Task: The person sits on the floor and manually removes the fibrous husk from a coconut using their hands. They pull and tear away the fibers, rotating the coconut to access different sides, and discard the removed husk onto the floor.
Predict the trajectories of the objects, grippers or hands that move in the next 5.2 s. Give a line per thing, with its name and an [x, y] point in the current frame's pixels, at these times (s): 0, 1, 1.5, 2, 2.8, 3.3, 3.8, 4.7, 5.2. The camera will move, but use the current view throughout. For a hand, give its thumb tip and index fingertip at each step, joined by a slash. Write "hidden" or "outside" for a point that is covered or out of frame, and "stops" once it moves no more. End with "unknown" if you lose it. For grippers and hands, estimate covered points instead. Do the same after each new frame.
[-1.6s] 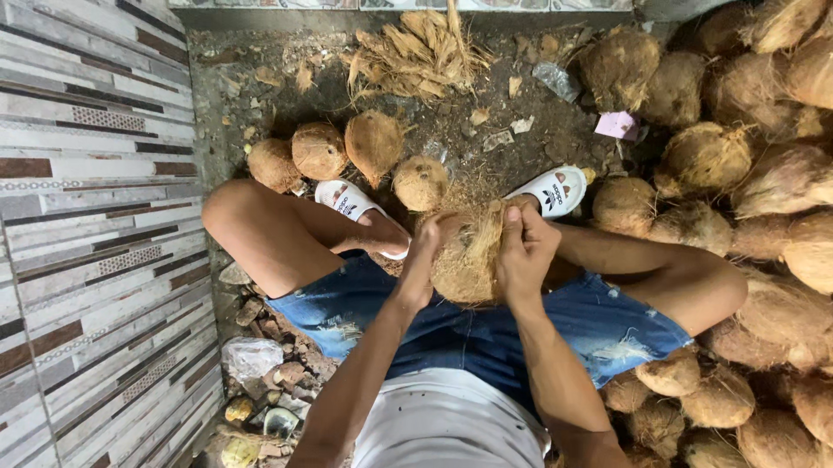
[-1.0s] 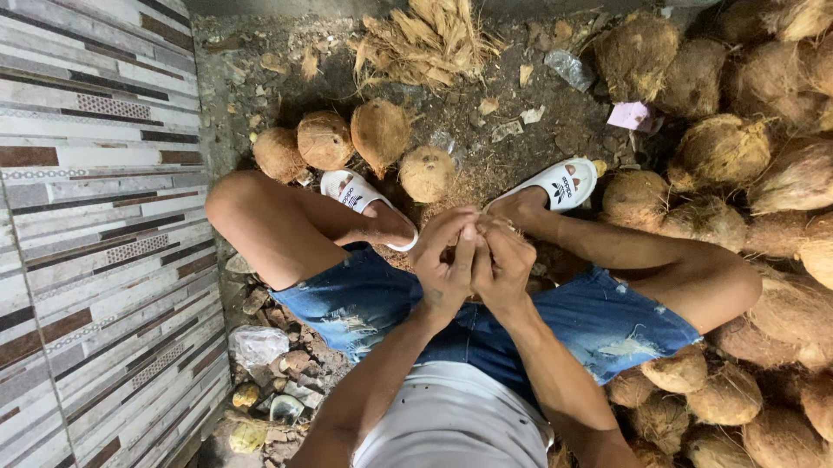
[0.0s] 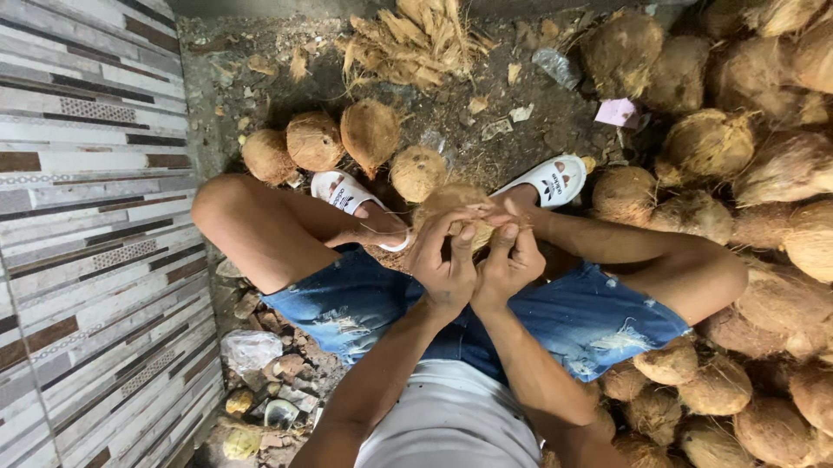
partly husked coconut: [461, 226] [464, 269] [479, 264] [464, 267] [474, 247] [468, 242] [455, 248] [470, 248] [442, 231]
left hand: [469, 225]/[471, 213] [471, 190]/[480, 201] [511, 250]/[506, 211] [450, 247]/[467, 225] [456, 251]/[438, 230] [472, 272]/[426, 209] [425, 272]/[417, 227] [439, 247]/[429, 228] [456, 193]/[456, 175]
right hand: [518, 222]/[488, 234] [481, 251]/[480, 266] [521, 254]/[505, 269] [516, 224]/[510, 243] [549, 215]/[523, 219] [555, 227]/[525, 239] [570, 211]/[564, 176] [519, 214]/[489, 221] [443, 210]/[444, 231]

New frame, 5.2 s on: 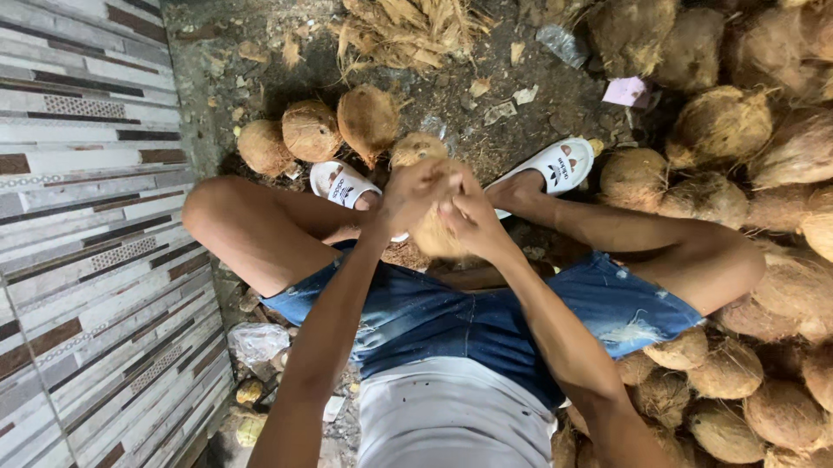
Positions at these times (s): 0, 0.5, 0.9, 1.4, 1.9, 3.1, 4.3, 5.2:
partly husked coconut: [442, 224] [408, 163] [405, 163] [420, 169] [424, 178] [427, 181] [431, 185] [451, 203]
left hand: [457, 183]/[456, 164] [415, 122]/[414, 127] [419, 122]/[418, 133] [428, 116]/[421, 140] [430, 112]/[431, 138] [438, 121]/[437, 141] [438, 121]/[433, 138] [476, 149]/[475, 176]
right hand: [443, 202]/[444, 224] [408, 142]/[418, 161] [411, 148]/[415, 166] [428, 150]/[431, 163] [429, 154]/[421, 157] [432, 171]/[438, 191] [447, 158]/[441, 165] [473, 182]/[476, 208]

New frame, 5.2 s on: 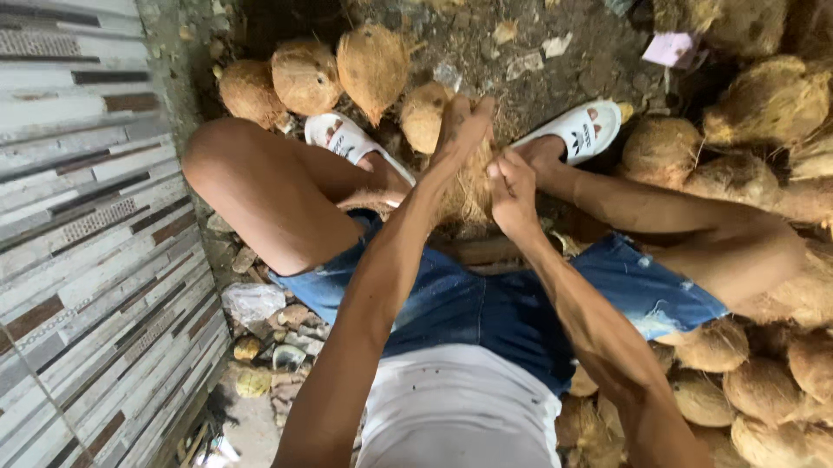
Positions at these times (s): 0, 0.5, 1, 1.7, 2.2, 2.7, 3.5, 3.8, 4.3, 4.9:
partly husked coconut: [469, 186] [479, 190] [466, 191] [464, 192] [462, 189] [461, 183] [440, 160] [435, 152] [454, 156] [428, 142]
left hand: [500, 124]/[496, 156] [495, 108]/[494, 148] [489, 110]/[487, 147] [470, 94]/[474, 135] [446, 95]/[449, 124] [446, 90]/[454, 120] [404, 91]/[428, 115] [410, 92]/[430, 111] [434, 90]/[452, 119] [403, 78]/[401, 81]
right hand: [496, 167]/[497, 196] [530, 183]/[506, 156] [509, 168]/[493, 200] [539, 166]/[512, 195] [512, 146]/[486, 180] [542, 141]/[504, 176] [446, 163]/[438, 128] [445, 139]/[436, 149] [445, 172]/[441, 181] [494, 175]/[493, 184]

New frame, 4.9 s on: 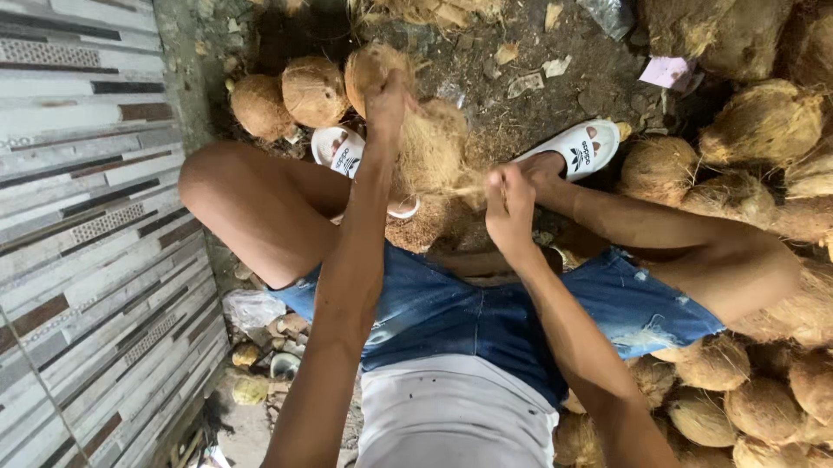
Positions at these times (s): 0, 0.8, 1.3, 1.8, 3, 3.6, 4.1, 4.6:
partly husked coconut: [429, 153] [416, 133] [430, 137] [426, 124] [479, 235] [481, 267] [485, 269] [482, 254]
clump of coconut husk: [474, 186] [521, 220] [506, 99] outside hidden hidden hidden hidden
left hand: [406, 92]/[404, 95] [337, 84]/[356, 60] [402, 86]/[414, 110] [403, 87]/[411, 122] [417, 184]/[451, 185] [448, 217]/[473, 219] [450, 220]/[478, 220] [450, 226]/[462, 209]
right hand: [493, 185]/[492, 194] [512, 223]/[521, 246] [506, 78]/[502, 102] outside [493, 261]/[500, 203] [571, 256]/[528, 217] [546, 221]/[528, 219] [550, 222]/[532, 230]

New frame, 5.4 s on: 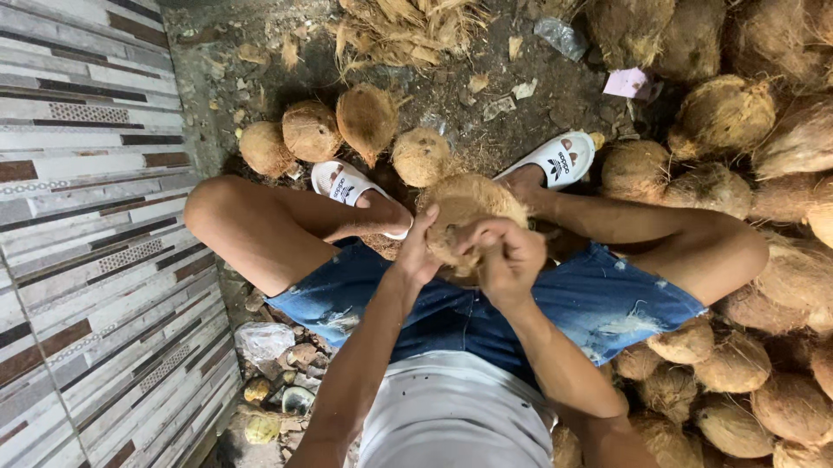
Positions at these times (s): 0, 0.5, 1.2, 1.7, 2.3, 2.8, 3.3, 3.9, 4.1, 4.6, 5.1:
partly husked coconut: [469, 217] [460, 202] [455, 204] [460, 214] [455, 212] [455, 207] [463, 212] [457, 202] [459, 214] [469, 213] [468, 248]
thin bunch of husk fibers: hidden hidden hidden hidden hidden hidden [532, 224] [504, 237] [467, 243] [534, 218] [496, 213]
left hand: [431, 208]/[464, 209] [425, 204]/[439, 177] [422, 213]/[426, 189] [428, 205]/[445, 193] [427, 209]/[431, 188] [421, 201]/[427, 181] [426, 216]/[444, 198] [423, 200]/[448, 192] [420, 205]/[450, 202] [423, 210]/[457, 201] [450, 190]/[484, 216]
right hand: [478, 229]/[465, 245] [498, 238]/[474, 233] [518, 231]/[495, 248] [477, 268]/[462, 261] [517, 224]/[491, 257] [503, 244]/[474, 244] [526, 232]/[492, 261] [500, 256]/[487, 256] [452, 278]/[450, 265] [546, 218]/[516, 260] [495, 250]/[498, 261]

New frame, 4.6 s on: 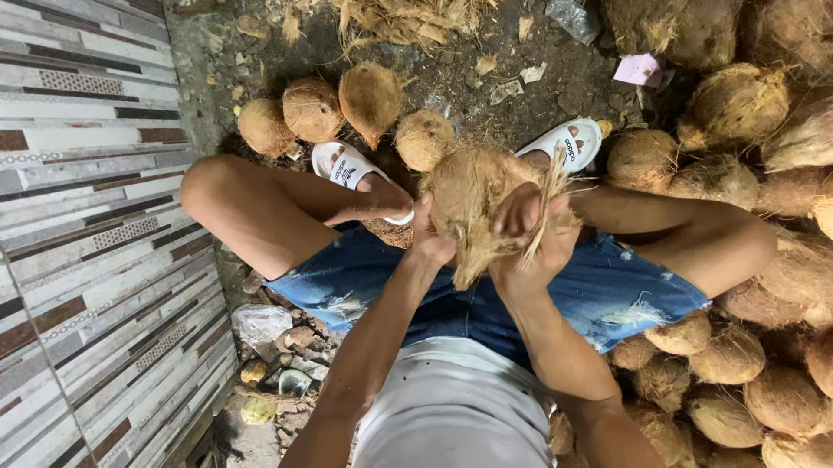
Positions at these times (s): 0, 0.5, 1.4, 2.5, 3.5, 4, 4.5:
partly husked coconut: [476, 199] [474, 235] [481, 224] [478, 220] [510, 207] [511, 208] [514, 200]
thin bunch of husk fibers: [547, 204] [505, 200] [531, 207] [506, 204] [475, 205] stops
left hand: [427, 196]/[462, 187] [458, 176]/[490, 203] [508, 177]/[500, 187] [495, 157]/[492, 179] [475, 129]/[489, 147] [446, 112]/[458, 134] [466, 142]/[458, 147]
right hand: [559, 204]/[526, 247] [503, 237]/[504, 249] [537, 221]/[502, 227] [525, 220]/[500, 247] [491, 211]/[485, 246] [486, 212]/[476, 243] [488, 211]/[477, 241]

